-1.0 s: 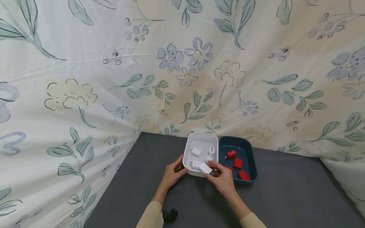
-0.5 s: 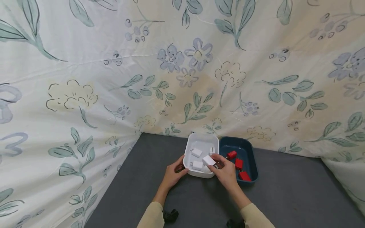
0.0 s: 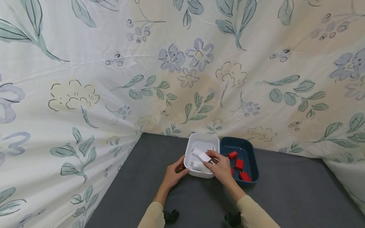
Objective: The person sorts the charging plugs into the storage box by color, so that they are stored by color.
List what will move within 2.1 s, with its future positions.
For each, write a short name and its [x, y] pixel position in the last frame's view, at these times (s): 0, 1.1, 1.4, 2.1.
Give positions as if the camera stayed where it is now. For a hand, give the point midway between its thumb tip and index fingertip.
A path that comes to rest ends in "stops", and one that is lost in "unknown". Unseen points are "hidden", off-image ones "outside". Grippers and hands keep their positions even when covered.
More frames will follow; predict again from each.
white charging plug: [205, 157] [206, 148] [206, 146] [203, 145]
right hand: [206, 157] [208, 147] [208, 146] [205, 143]

